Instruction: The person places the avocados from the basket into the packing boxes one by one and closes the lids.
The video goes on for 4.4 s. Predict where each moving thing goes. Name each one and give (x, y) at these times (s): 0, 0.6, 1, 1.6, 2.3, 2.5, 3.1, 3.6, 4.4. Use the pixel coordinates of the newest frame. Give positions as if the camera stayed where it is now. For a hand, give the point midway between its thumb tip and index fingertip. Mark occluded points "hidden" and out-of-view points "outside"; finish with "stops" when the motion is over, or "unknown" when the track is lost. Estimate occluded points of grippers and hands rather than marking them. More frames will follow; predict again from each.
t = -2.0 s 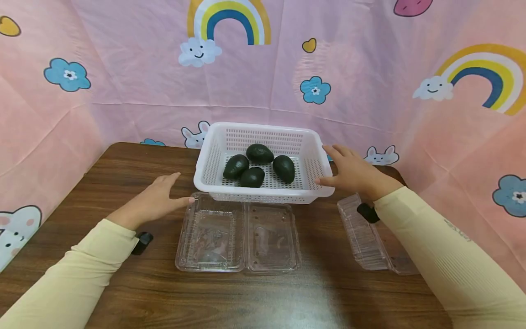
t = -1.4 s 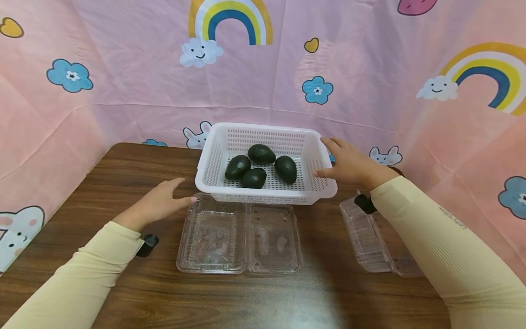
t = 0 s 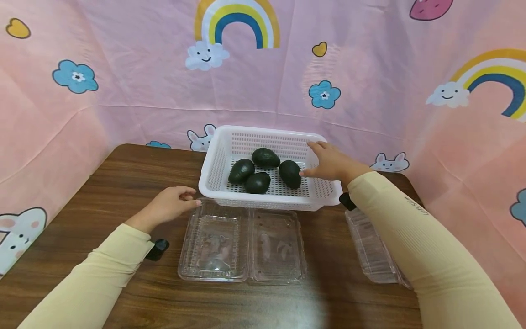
right hand: (296, 157) (291, 157) (290, 156) (286, 153) (284, 153) (284, 154) (282, 159) (283, 163) (281, 168)

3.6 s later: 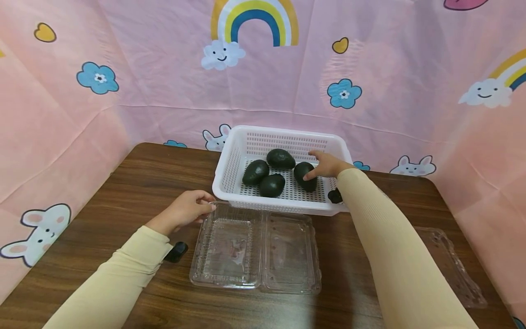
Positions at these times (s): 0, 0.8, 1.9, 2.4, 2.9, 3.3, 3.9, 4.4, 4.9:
dark green avocado: (306, 176) (305, 176) (306, 176) (305, 174) (309, 168) (311, 162) (307, 164) (299, 169) (293, 176)
right hand: (298, 165) (297, 169) (294, 172) (294, 170) (298, 164) (300, 160) (296, 161) (287, 168) (281, 176)

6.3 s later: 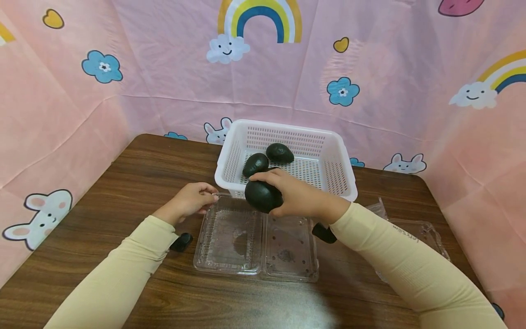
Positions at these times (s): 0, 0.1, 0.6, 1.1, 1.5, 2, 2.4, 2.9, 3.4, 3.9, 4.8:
dark green avocado: (264, 196) (261, 198) (250, 207) (239, 215) (237, 217) (238, 218) (237, 220) stops
right hand: (252, 197) (249, 199) (238, 209) (229, 215) (226, 219) stops

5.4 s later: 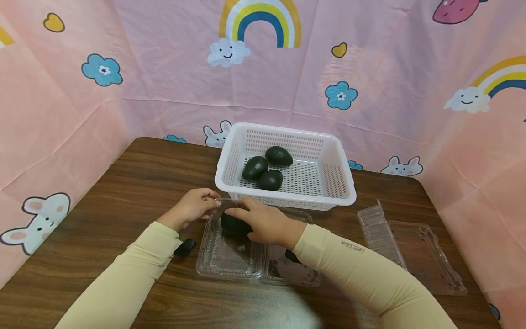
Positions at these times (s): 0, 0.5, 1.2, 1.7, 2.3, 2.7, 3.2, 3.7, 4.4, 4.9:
right hand: (229, 223) (228, 222) (229, 211) (232, 195) (240, 176) (245, 161) (252, 150) (259, 143) (267, 138) (271, 137)

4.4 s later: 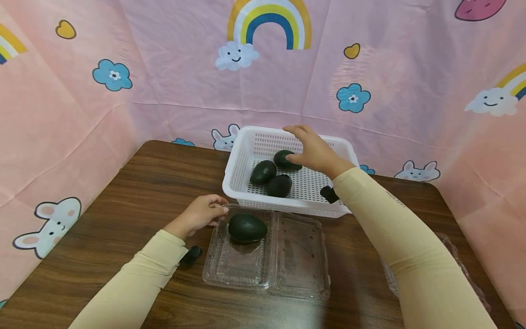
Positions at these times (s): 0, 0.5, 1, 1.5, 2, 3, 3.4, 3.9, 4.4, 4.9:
right hand: (276, 142) (279, 141) (282, 142) (282, 144) (282, 148) (282, 152) (282, 155) (279, 154) (277, 156) (275, 159)

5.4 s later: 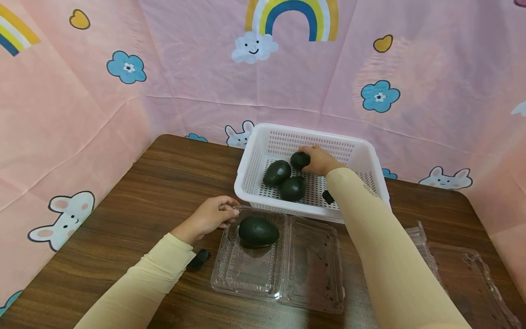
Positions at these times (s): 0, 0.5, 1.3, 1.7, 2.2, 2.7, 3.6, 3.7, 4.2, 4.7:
dark green avocado: (301, 161) (304, 163) (312, 164) (317, 162) (321, 158) (325, 157) (328, 160) (328, 161) (327, 165) (323, 172)
right hand: (292, 161) (296, 163) (303, 163) (308, 161) (312, 158) (315, 156) (317, 160) (316, 160) (316, 165) (311, 173)

